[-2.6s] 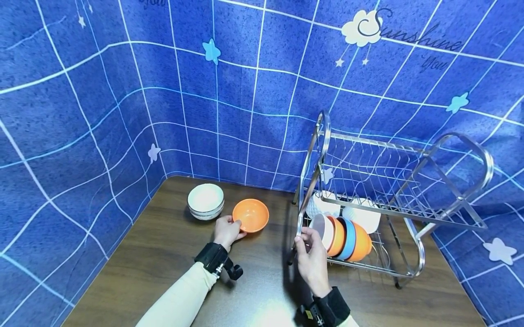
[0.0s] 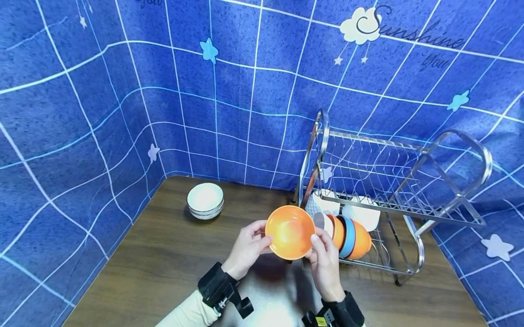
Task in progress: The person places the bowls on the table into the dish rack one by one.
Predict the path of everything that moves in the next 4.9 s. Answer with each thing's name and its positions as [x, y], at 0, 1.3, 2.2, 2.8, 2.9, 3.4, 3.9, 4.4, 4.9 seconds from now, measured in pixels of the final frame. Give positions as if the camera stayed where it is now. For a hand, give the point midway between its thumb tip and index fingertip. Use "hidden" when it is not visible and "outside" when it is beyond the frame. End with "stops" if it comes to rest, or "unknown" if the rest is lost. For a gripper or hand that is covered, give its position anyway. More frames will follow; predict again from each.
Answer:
orange bowl: [290, 233] [364, 229] [391, 227] [390, 231] [387, 232] [373, 233] [373, 236] stops
left hand: [269, 230] [293, 240] stops
right hand: [305, 230] [376, 236] [396, 237] [387, 236] [384, 235] [370, 235] [369, 236] [371, 237] [373, 238]

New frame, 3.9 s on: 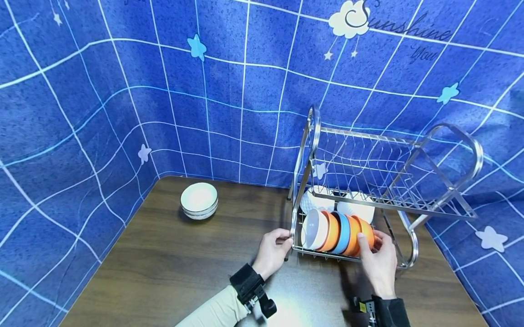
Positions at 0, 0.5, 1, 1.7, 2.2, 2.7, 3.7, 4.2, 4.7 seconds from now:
left hand: [287, 238] [287, 239] [287, 239] [287, 239] [286, 239] [284, 239] [283, 240] [274, 239] [256, 232]
right hand: [364, 232] [366, 233] [367, 234] [366, 230] [350, 221] [320, 215] [292, 220] [289, 224] [288, 226]

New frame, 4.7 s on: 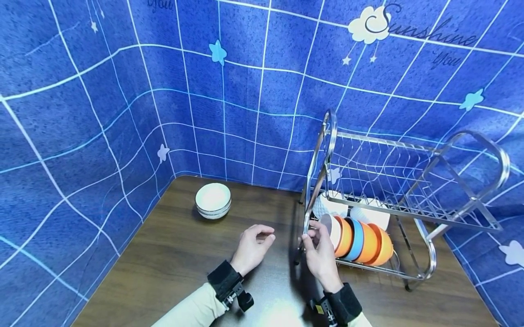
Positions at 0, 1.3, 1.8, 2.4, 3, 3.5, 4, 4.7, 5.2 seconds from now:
white ceramic bowl: [213, 198] [213, 198] [213, 197] [214, 197] [213, 197] [213, 196] [213, 196] [234, 206] [253, 222]
left hand: [268, 233] [198, 199] [192, 200] [191, 198] [192, 193] [191, 190] [191, 188] [213, 194] [233, 207]

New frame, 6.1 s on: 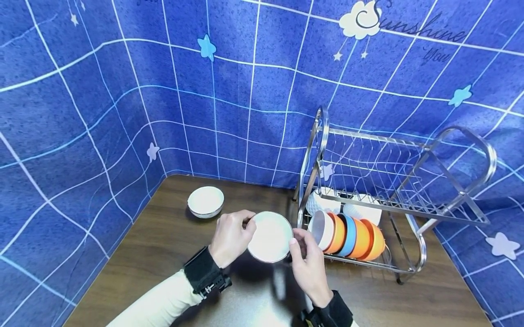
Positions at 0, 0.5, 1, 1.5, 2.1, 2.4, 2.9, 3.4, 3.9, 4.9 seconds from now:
white ceramic bowl: [269, 237] [277, 240] [290, 240] [319, 234] [349, 226] [363, 225] [394, 227] [405, 231] [409, 233] [385, 238]
left hand: [249, 219] [256, 220] [265, 220] [276, 226] [294, 235] stops
right hand: [286, 235] [289, 234] [303, 231] [335, 225] [363, 225] [379, 234] [408, 237] [417, 243] [412, 242] [383, 237]

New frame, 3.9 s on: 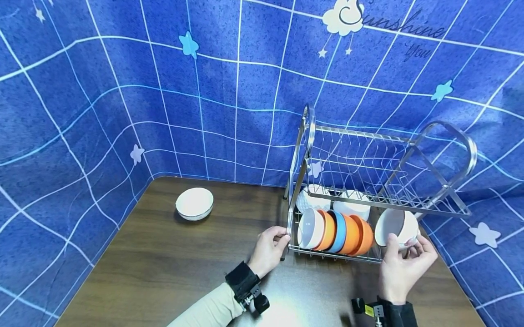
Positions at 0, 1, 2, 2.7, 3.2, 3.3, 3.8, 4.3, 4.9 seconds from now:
white ceramic bowl: [396, 228] [374, 234] [376, 234] [376, 233] [378, 239] stops
right hand: [400, 237] [372, 232] [376, 233] [375, 229] [351, 219] [342, 218] [309, 217] [288, 222] [284, 224]

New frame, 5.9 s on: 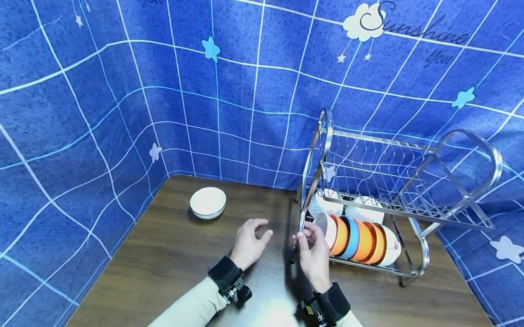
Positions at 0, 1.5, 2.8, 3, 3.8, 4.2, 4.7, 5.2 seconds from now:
white ceramic bowl: [208, 203] [208, 203] [208, 204] [210, 205] [233, 209] [244, 212] [261, 221] [277, 230]
left hand: [264, 226] [191, 208] [190, 211] [192, 213] [214, 213] [226, 216] [242, 222] [256, 229]

